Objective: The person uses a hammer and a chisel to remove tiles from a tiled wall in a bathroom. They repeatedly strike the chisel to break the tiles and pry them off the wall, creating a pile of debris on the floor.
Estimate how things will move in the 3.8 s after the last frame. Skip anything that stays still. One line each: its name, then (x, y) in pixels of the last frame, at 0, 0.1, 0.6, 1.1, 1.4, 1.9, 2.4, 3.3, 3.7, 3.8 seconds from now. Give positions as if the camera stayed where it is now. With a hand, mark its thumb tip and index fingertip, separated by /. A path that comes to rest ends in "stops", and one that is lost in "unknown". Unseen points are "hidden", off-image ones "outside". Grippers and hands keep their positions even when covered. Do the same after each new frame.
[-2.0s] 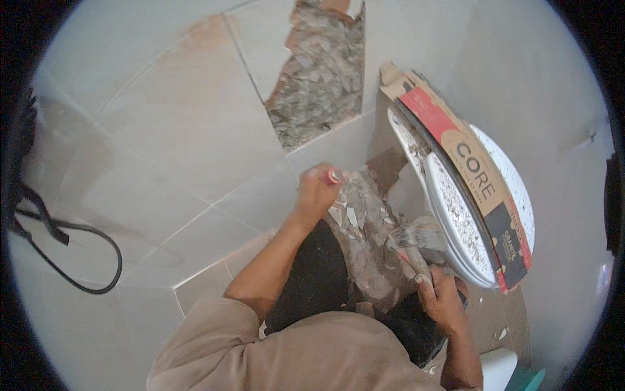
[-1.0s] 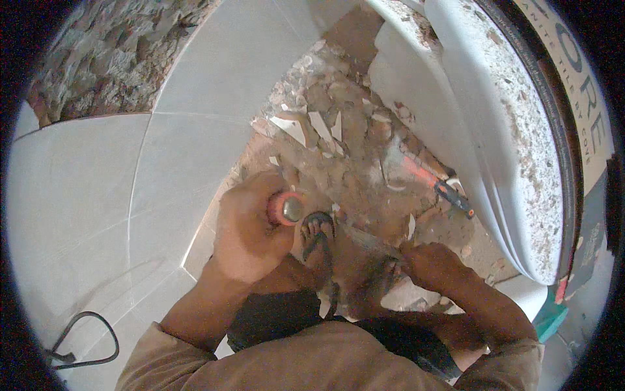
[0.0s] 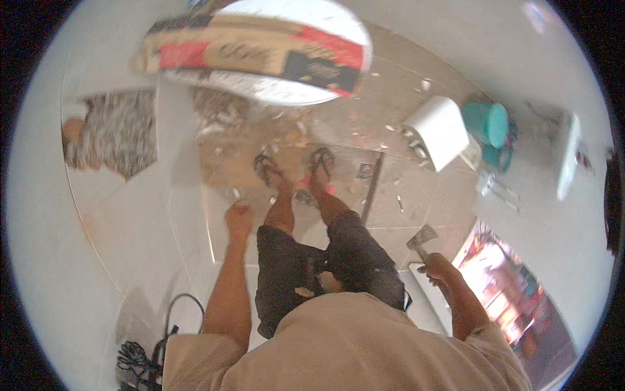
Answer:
chisel with red handle: (240, 208) (223, 246) (173, 278) (213, 254) (165, 285) (225, 309) (235, 311) (235, 312) (215, 286) (197, 266)
hatchet-style hammer with wooden handle: (428, 259) (425, 278) (387, 268) (405, 238) (412, 232) (401, 265) (409, 272) (386, 261) (372, 222) (356, 199)
left hand: (250, 210)/(248, 205) (235, 224)/(228, 219) (190, 250)/(182, 242) (222, 248)/(219, 249) (170, 259)/(165, 245) (234, 290)/(231, 296) (241, 303)/(238, 303) (242, 308)/(240, 308) (221, 289)/(218, 288) (202, 267)/(199, 266)
right hand: (419, 270)/(426, 269) (416, 287)/(424, 289) (376, 279)/(378, 282) (400, 250)/(400, 250) (406, 235)/(407, 235) (394, 272)/(399, 272) (397, 276)/(403, 278) (377, 277)/(382, 274) (359, 227)/(365, 221) (350, 205)/(355, 195)

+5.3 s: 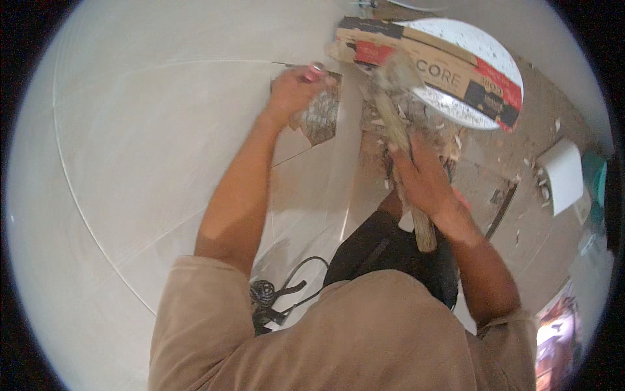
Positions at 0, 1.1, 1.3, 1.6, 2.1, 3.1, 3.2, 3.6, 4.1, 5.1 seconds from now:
hatchet-style hammer with wooden handle: (399, 137) (363, 104) (423, 106) (370, 91) (414, 88) (408, 87) (368, 104) (365, 96) (368, 80) (367, 119)
right hand: (397, 148)/(403, 138) (362, 103)/(376, 103) (413, 52)/(412, 58) (364, 87)/(376, 88) (397, 62)/(405, 62) (382, 78)/(392, 69) (365, 96)/(375, 85) (363, 79)/(373, 72) (365, 82)/(376, 74) (366, 130)/(379, 112)

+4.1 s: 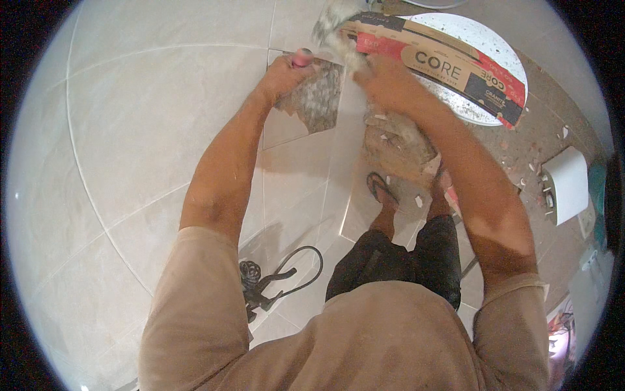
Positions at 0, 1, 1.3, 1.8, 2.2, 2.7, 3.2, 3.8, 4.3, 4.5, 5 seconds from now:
chisel with red handle: (300, 60) (301, 62) (300, 67) (303, 73) (302, 72) (306, 72) (300, 71) (290, 71) stops
hatchet-style hammer with wooden handle: (359, 66) (356, 103) (450, 62) (461, 74) (449, 59) (430, 76) (350, 94) (398, 138) (411, 107) (379, 100) (350, 102)
left hand: (317, 71)/(311, 66) (319, 72)/(311, 69) (320, 74)/(312, 71) (319, 78)/(313, 74) (319, 78)/(310, 71) (322, 74)/(314, 69) (319, 77)/(312, 73) (310, 77)/(298, 75) (313, 76)/(303, 76) (316, 76)/(307, 75) (313, 74)/(303, 71)
right hand: (356, 68)/(368, 61) (354, 113)/(369, 97) (424, 42)/(422, 47) (416, 55)/(416, 62) (426, 39)/(416, 47) (396, 72)/(406, 61) (353, 103)/(366, 96) (371, 53)/(383, 47) (408, 55)/(418, 61) (363, 93)/(374, 94) (351, 103)/(363, 91)

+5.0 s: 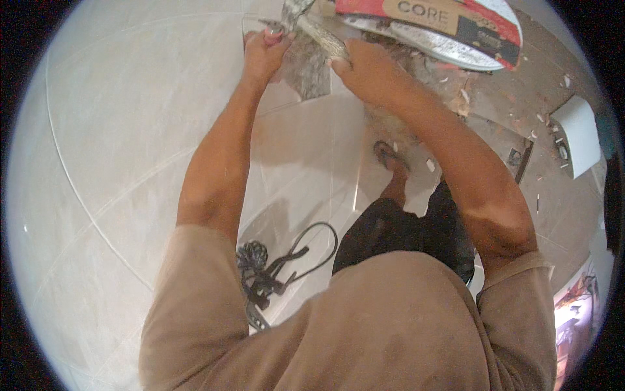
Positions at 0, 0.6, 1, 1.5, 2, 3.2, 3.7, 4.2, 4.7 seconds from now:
chisel with red handle: (271, 37) (269, 35) (270, 32) (273, 31) (280, 32) (315, 61) stops
hatchet-style hammer with wooden handle: (334, 47) (374, 45) (373, 36) (361, 51) (322, 40) (436, 63) (452, 74) (407, 72) (374, 84)
left hand: (294, 35)/(284, 36) (293, 37)/(280, 37) (292, 33)/(281, 33) (292, 33)/(283, 36) (302, 40)/(294, 37) (322, 59)/(311, 60) stops
right hand: (334, 46)/(346, 35) outside outside outside (323, 59)/(335, 48) (427, 96)/(408, 86) (409, 86)/(387, 76) (385, 107)/(387, 94) (380, 96)/(386, 86)

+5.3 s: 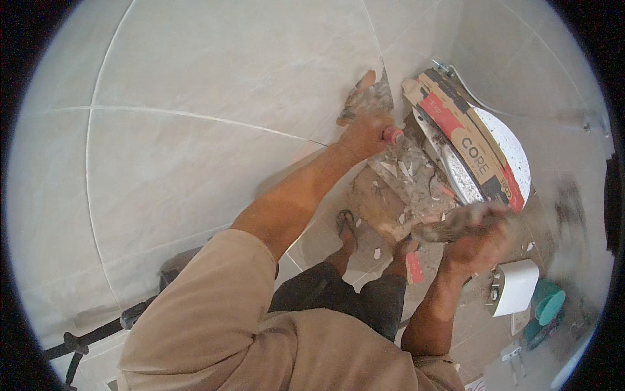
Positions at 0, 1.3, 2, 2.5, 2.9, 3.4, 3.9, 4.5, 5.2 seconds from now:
chisel with red handle: (389, 135) (389, 135) (388, 127) (388, 122) (387, 115) (376, 91) (380, 95) (382, 101) (377, 97)
hatchet-style hammer with wooden handle: (498, 223) (462, 197) (502, 237) (421, 172) (444, 184) (506, 176) (492, 168) (454, 175) (489, 163)
left hand: (394, 136)/(386, 130) (396, 138)/(387, 132) (395, 130)/(390, 124) (394, 126)/(389, 123) (395, 121)/(390, 118) (392, 113)/(377, 102) (389, 120)/(384, 108) (388, 123)/(383, 113) (383, 121)/(377, 110)
right hand: (442, 202)/(439, 191) (451, 211)/(456, 199) (456, 203)/(462, 186) (403, 193)/(410, 184) (414, 182)/(416, 181) (501, 181)/(484, 172) (468, 143)/(468, 138) (440, 165)/(449, 160) (473, 143)/(487, 130)

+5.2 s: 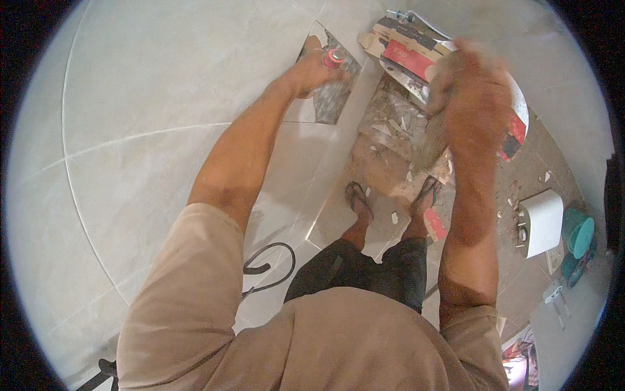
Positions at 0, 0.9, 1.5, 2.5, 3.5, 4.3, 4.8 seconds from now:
chisel with red handle: (332, 60) (334, 62) (331, 63) (338, 82) (332, 67) (343, 86) (341, 81)
hatchet-style hammer with wooden handle: (459, 83) (484, 89) (490, 90) (403, 112) (452, 113) (418, 122) (476, 115)
left hand: (345, 81)/(338, 73) (349, 82)/(342, 74) (346, 76)/(339, 71) (349, 94)/(343, 83) (350, 84)/(341, 77) (355, 94)/(351, 82) (355, 90)/(350, 81)
right hand: (430, 66)/(445, 49) (417, 82)/(431, 72) (460, 83)/(459, 83) (390, 144)/(405, 133) (443, 95)/(442, 88) (395, 153)/(410, 136) (425, 136)/(435, 127)

